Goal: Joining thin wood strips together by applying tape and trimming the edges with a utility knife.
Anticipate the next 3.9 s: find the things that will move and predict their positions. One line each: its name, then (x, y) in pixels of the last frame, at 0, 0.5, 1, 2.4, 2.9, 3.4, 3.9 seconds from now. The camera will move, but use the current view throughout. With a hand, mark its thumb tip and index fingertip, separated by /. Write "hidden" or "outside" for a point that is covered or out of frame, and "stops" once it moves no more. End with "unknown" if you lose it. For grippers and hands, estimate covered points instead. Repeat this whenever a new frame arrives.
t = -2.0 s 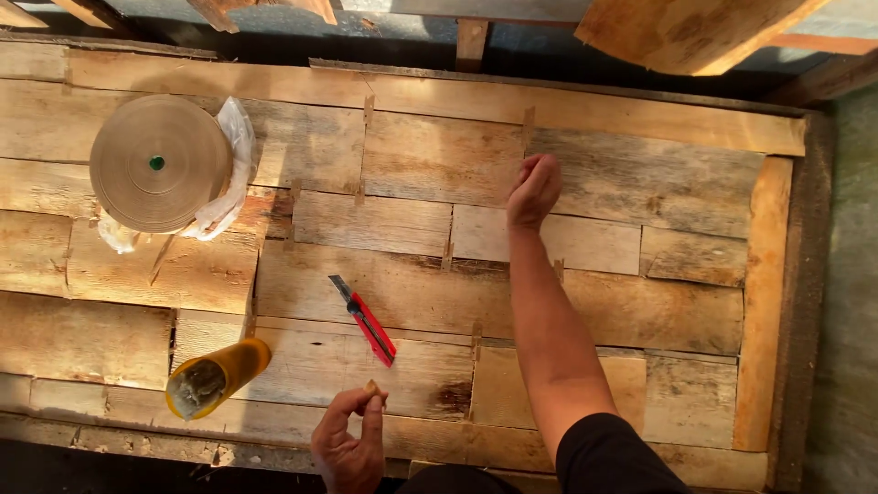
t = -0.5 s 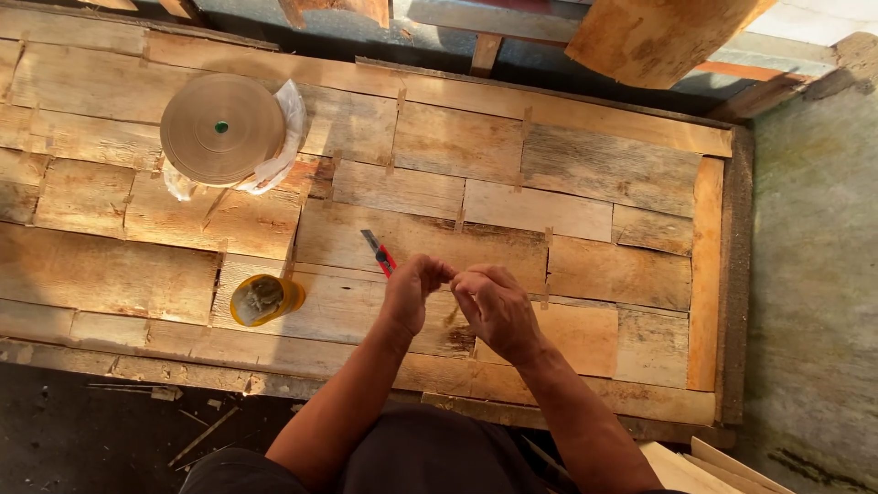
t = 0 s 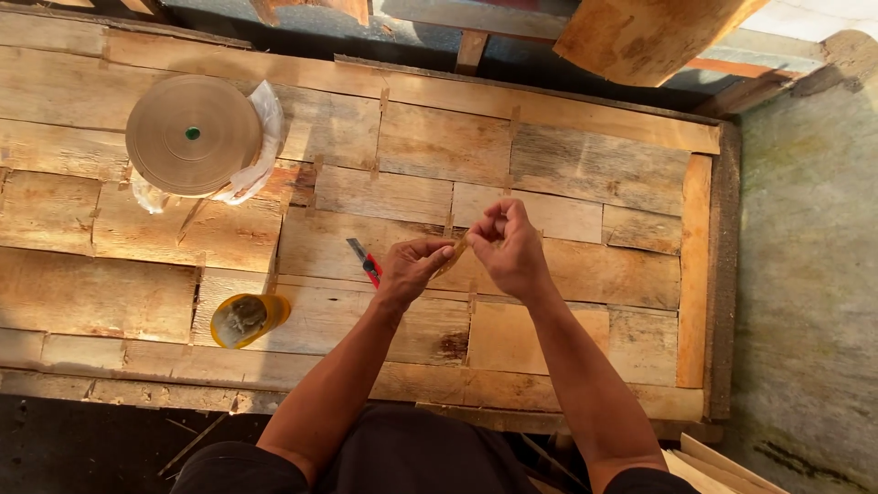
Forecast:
strip of brown paper tape: (453, 254) (460, 190) (458, 184) (459, 177) (470, 222) (484, 282) (394, 313)
left hand: (451, 251)/(456, 248) (459, 194)/(458, 205) (457, 183)/(461, 200) (457, 184)/(458, 196) (463, 187)/(460, 196) (478, 287)/(472, 290) (373, 292)/(391, 279)
right hand: (471, 236)/(488, 218) (462, 170)/(474, 149) (457, 166)/(467, 147) (457, 157)/(488, 137) (457, 183)/(482, 145) (455, 175)/(481, 140) (458, 199)/(475, 161)

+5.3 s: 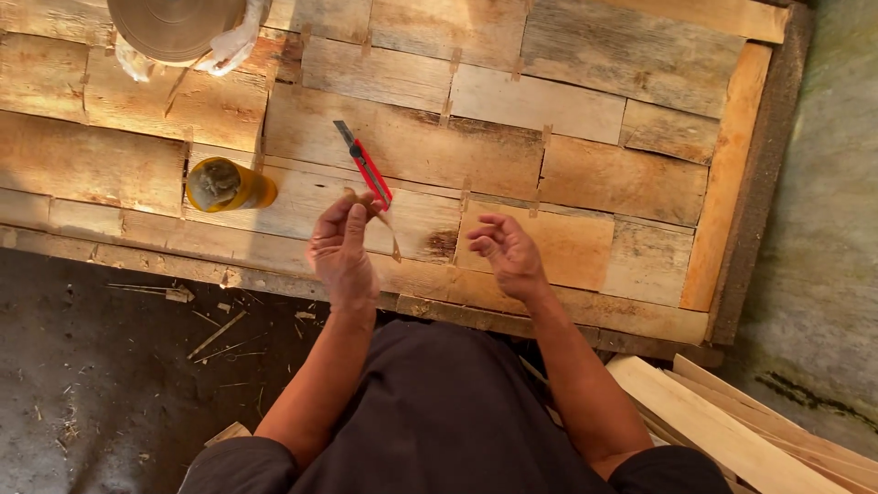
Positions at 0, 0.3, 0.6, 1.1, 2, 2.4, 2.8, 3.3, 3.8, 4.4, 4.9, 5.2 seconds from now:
red utility knife: (366, 167) (366, 167) (366, 167) (388, 157) (494, 80) (503, 76) (478, 93) (477, 96) (481, 94) (491, 38) (497, 27) (500, 23)
strip of brown paper tape: (387, 228) (336, 263) (335, 265) (330, 242) (322, 204) stops
left hand: (357, 207)/(356, 196) (325, 236)/(325, 231) (335, 272)/(335, 268) (326, 264)/(292, 240) (386, 239)/(349, 209) (383, 237)/(348, 208) stops
right hand: (477, 241)/(478, 221) (471, 235)/(474, 229) (380, 202)/(397, 180) (393, 195)/(400, 186) (464, 93)/(471, 89) (467, 87)/(471, 84) (452, 113)/(454, 108) (452, 121)/(458, 114) (455, 114)/(459, 107) (466, 60)/(471, 55) (470, 45)/(475, 39) (471, 35)/(478, 32)

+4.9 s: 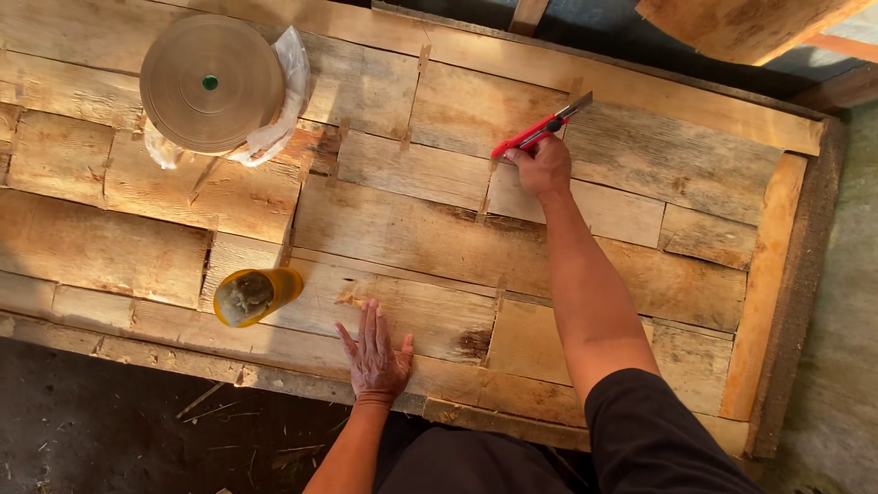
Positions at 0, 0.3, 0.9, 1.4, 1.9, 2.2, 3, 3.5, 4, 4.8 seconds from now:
red utility knife: (536, 132) (539, 130) (595, 114) (610, 88) (616, 84) (635, 69) (452, 117) stops
strip of brown paper tape: (353, 299) (354, 299) (353, 295) (357, 296) (362, 285) (364, 287) (363, 292) (363, 288) (358, 288) (317, 355)
left hand: (408, 334)/(380, 307) (407, 333)/(381, 306) (408, 332)/(385, 306) (411, 330)/(389, 300) (414, 325)/(393, 297) (415, 327)/(394, 297) (414, 330)/(394, 301) (412, 328)/(394, 299) (407, 330)/(384, 306) (361, 384)/(322, 359)
right hand: (510, 151)/(516, 145) (512, 144)/(520, 141) (564, 118)/(576, 117) (589, 93)/(601, 92) (592, 97)/(603, 94) (605, 75)/(619, 71) (525, 117)/(576, 85) (537, 147)/(586, 119) (476, 211)/(519, 174) (448, 254)/(484, 215)

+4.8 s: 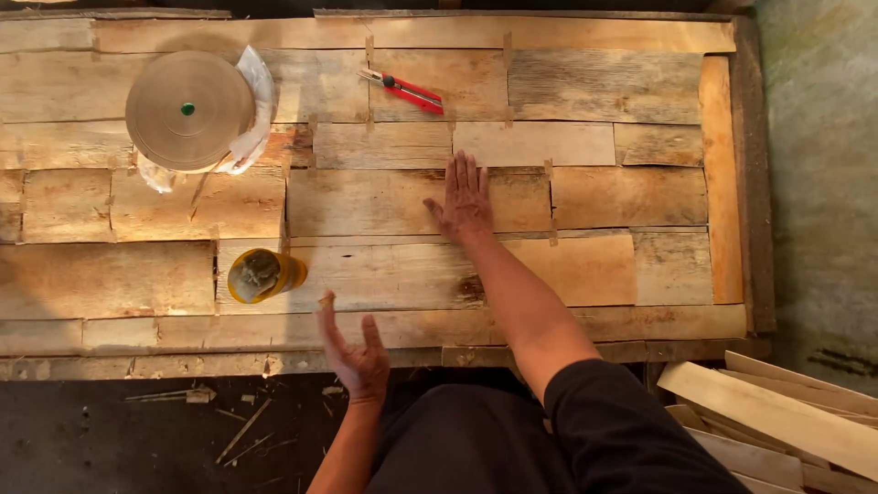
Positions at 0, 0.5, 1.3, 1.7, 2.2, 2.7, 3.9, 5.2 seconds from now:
strip of brown paper tape: (327, 298) (261, 328) (317, 311) (354, 301) (362, 291) hidden (585, 229) (587, 230)
left hand: (372, 317)/(332, 300) (309, 335)/(266, 326) (356, 331)/(319, 312) (389, 325)/(355, 301) (399, 314)/(363, 295) (547, 274)/(523, 240) (629, 296)/(620, 233) (655, 287)/(618, 227)
right hand: (427, 203)/(451, 160) (460, 283)/(482, 238) (578, 245)/(630, 233) (584, 246)/(639, 235) (638, 265)/(668, 242) (668, 277)/(708, 245) (661, 288)/(660, 265) (670, 289)/(666, 263)

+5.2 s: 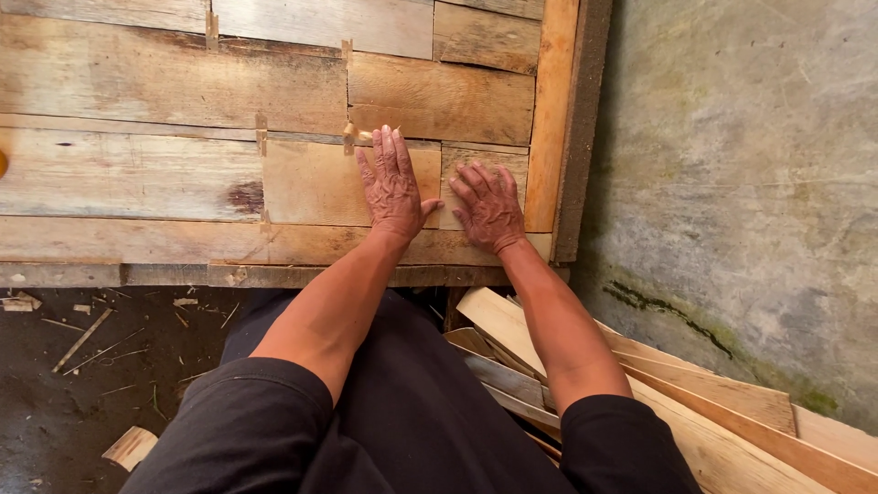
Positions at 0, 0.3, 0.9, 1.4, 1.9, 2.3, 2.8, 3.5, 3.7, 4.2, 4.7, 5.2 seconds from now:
strip of brown paper tape: (364, 133) (365, 134) (363, 134) (363, 138) (362, 137) (359, 139) (359, 140) (362, 134) (360, 135) (336, 156) hidden hidden
left hand: (443, 206)/(394, 132) (441, 206)/(406, 131) (440, 212)/(398, 137) (444, 214)/(394, 137) (442, 214)/(399, 136) (441, 212)/(394, 136) (442, 211)/(393, 137) (438, 212)/(394, 132) (437, 212)/(390, 133) (379, 224)/(319, 149) (249, 202)/(134, 173) (250, 198)/(141, 151)
right hand: (453, 208)/(452, 179) (453, 209)/(454, 183) (444, 185)/(447, 178) (512, 164)/(507, 169) (560, 195)/(568, 189) (493, 196)/(534, 186) (483, 181)/(513, 146) (448, 216)/(486, 165) (448, 216)/(491, 162) (427, 161)/(434, 159) (272, 203)/(237, 175) (266, 204)/(236, 167)

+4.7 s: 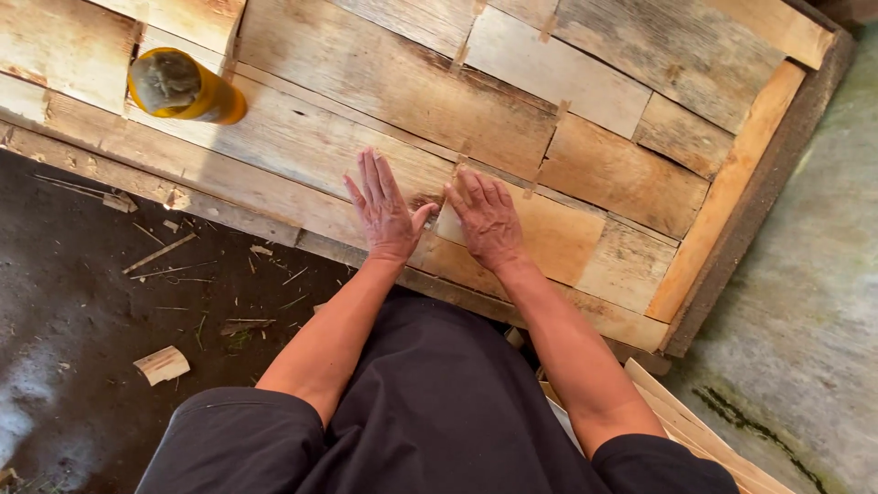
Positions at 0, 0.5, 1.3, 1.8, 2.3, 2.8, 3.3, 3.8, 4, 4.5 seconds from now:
red utility knife: hidden hidden outside outside (600, 277) (600, 309) (605, 306) (602, 309) (600, 305) (593, 301)
left hand: (436, 204)/(374, 151) (437, 202)/(383, 133) (440, 201)/(401, 129) (450, 204)/(417, 127) (447, 202)/(406, 133) (456, 206)/(403, 131) stops
right hand: (461, 216)/(447, 182) (449, 212)/(447, 174) outside outside (585, 289)/(594, 276) (591, 324)/(595, 309) (593, 323)/(609, 308) (597, 326)/(599, 306) (591, 323)/(597, 306) (578, 325)/(604, 307)

